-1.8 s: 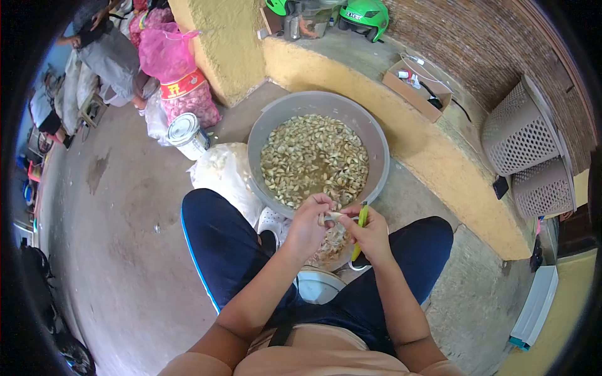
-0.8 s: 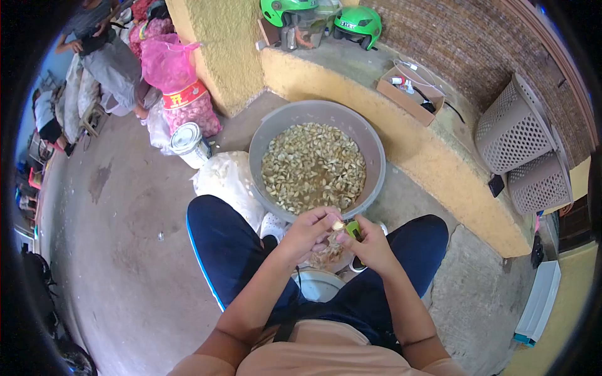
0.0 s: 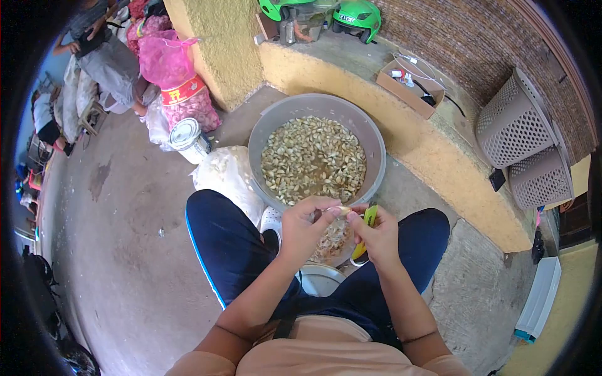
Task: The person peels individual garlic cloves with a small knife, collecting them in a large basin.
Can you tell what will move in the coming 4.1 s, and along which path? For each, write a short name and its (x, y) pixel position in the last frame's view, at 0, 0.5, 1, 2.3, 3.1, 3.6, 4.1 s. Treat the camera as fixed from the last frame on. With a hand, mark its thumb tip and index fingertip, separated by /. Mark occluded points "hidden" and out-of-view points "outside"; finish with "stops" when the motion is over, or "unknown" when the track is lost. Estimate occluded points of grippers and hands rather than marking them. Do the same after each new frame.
small yellow-green knife: (365, 230) (364, 225) (359, 233) (354, 225) (353, 223) (338, 223) (337, 222)
garlic clove: (343, 211) (345, 216) (338, 211) (333, 210) (326, 209) stops
left hand: (338, 211)/(336, 203) (340, 221)/(336, 215) (327, 212)/(330, 209) (324, 211)/(332, 211) (317, 206)/(328, 210) (318, 206)/(322, 215) (326, 211)/(329, 210)
right hand: (350, 216)/(350, 212) (350, 216)/(356, 220) (346, 214)/(345, 212) (342, 211)/(341, 212) (338, 212)/(341, 206) (333, 228)/(332, 213) (329, 225)/(333, 213)

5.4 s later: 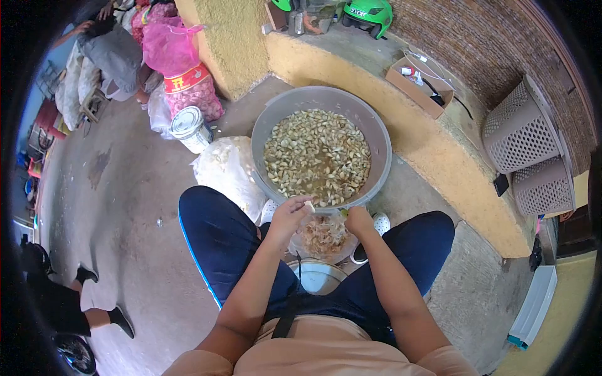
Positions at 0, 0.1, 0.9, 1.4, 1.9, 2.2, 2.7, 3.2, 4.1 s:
small yellow-green knife: (345, 213) (345, 215) (350, 222) (337, 224) (348, 229) (345, 229) (353, 227) (352, 227) (348, 226)
garlic clove: hidden hidden hidden (304, 193) (329, 205) (326, 208) (330, 215) (332, 216) (332, 206)
left hand: (310, 206)/(311, 200) (304, 207)/(304, 200) (237, 186)/(237, 186) (303, 194)/(301, 186) (323, 208)/(324, 202) (322, 208)/(322, 205) (324, 214)/(324, 213) (326, 211)/(329, 215) (324, 205)/(325, 205)
right hand: (349, 221)/(352, 218) (347, 223)/(350, 219) (336, 218)/(343, 218) (324, 210)/(326, 210) (336, 208)/(336, 204) (329, 211)/(330, 207) (334, 217)/(331, 214) (335, 216)/(333, 214) (330, 210)/(335, 204)

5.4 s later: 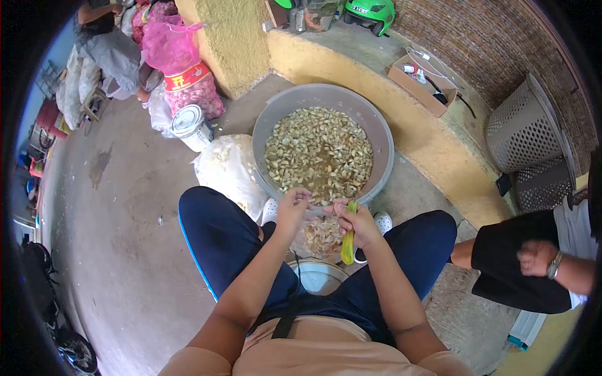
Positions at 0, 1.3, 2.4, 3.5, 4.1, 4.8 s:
small yellow-green knife: (349, 233) (348, 230) (340, 228) (331, 217) (329, 219) (342, 228)
garlic clove: (309, 204) (330, 210) (329, 209) (323, 212) (320, 212) (322, 205)
left hand: (306, 200)/(308, 194) (329, 215)/(327, 213) (328, 214)/(328, 213) (322, 214)/(326, 215) (317, 208)/(319, 215) (320, 203)/(321, 204)
right hand: (339, 205)/(334, 203) (333, 210)/(330, 207) (331, 214)/(328, 208) (324, 215)/(329, 205) (323, 217)/(325, 210) (330, 207)/(327, 209)

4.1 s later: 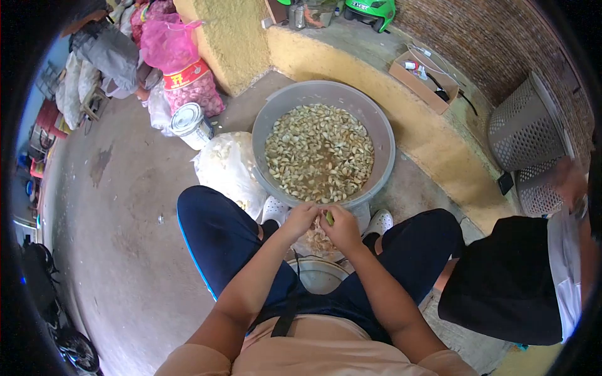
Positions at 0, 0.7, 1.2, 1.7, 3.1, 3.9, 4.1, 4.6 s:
small yellow-green knife: (329, 218) (342, 228) (341, 227) (352, 222) (340, 216) (348, 221) (348, 226) (313, 207)
garlic clove: (320, 211) (322, 204) (323, 208) (314, 205) (298, 195) (328, 198) (312, 194) (291, 201)
left hand: (317, 207)/(319, 214) (320, 202)/(320, 203) (322, 208)/(318, 207) (316, 204)/(314, 203) (298, 196)/(299, 196) (326, 200)/(326, 200) (310, 194)/(310, 190) (285, 204)/(290, 199)
right hand: (323, 216)/(325, 209) (330, 207)/(327, 208) (326, 209)/(323, 207) (339, 202)/(339, 201) (325, 192)/(319, 189) (338, 195)/(336, 193) (335, 201)/(333, 199) (309, 211)/(312, 208)

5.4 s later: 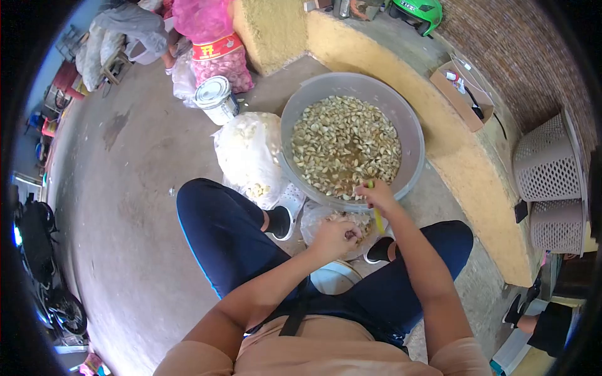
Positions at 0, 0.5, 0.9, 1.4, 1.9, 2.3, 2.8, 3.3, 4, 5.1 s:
small yellow-green knife: (375, 207) (371, 217) (385, 208) (401, 198) (416, 188) (416, 186) (423, 185) (434, 184) (404, 140) (381, 141)
handful of garlic cloves: hidden hidden hidden hidden hidden hidden hidden (369, 181) (384, 137) (368, 148)
left hand: (355, 239)/(356, 235) (349, 235)/(346, 234) (348, 244)/(347, 242) (356, 168)/(356, 167) (366, 173)/(357, 165) (373, 164)/(371, 156) (383, 172)/(378, 164) (374, 179)/(375, 178) (383, 123)/(394, 125) (371, 133)/(378, 131)
right hand: (356, 189)/(357, 192) (370, 225)/(373, 219) (381, 217)/(378, 204) (400, 176)/(401, 169) (380, 182)/(382, 178) (382, 179)/(381, 175) (390, 175)/(389, 171) (401, 172)/(400, 170) (399, 138)/(399, 132) (375, 144)/(378, 140)

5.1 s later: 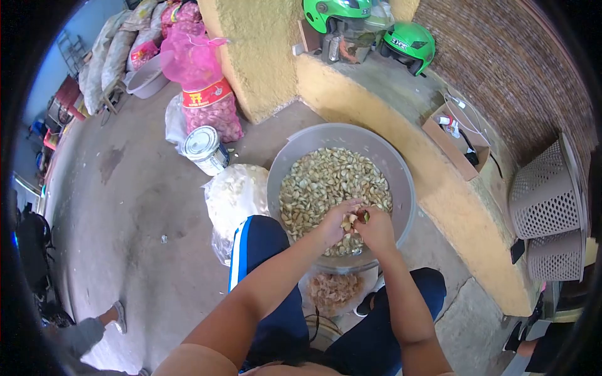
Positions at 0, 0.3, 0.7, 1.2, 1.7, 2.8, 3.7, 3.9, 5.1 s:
small yellow-green knife: (364, 216) (366, 215) (392, 222) (382, 209) (366, 216) (388, 231) (378, 227) (382, 221) (373, 213)
handful of garlic cloves: (350, 223) (348, 219) (348, 212) (351, 212) (349, 219) (354, 214) (352, 209) stops
left hand: (354, 208)/(362, 202) (352, 204)/(359, 198) (350, 199)/(359, 193) (355, 198)/(361, 193) (353, 202)/(360, 197) (366, 203)/(368, 206) (359, 198)/(363, 191) (360, 197)/(365, 193) (353, 195)/(361, 188)
right hand: (357, 220)/(361, 214) (356, 216)/(360, 212) (377, 205)/(382, 203) (372, 209)/(375, 200) (359, 217)/(361, 210) (373, 204)/(374, 204) (371, 215)/(373, 216) (363, 216)/(371, 216) (356, 208)/(368, 213)

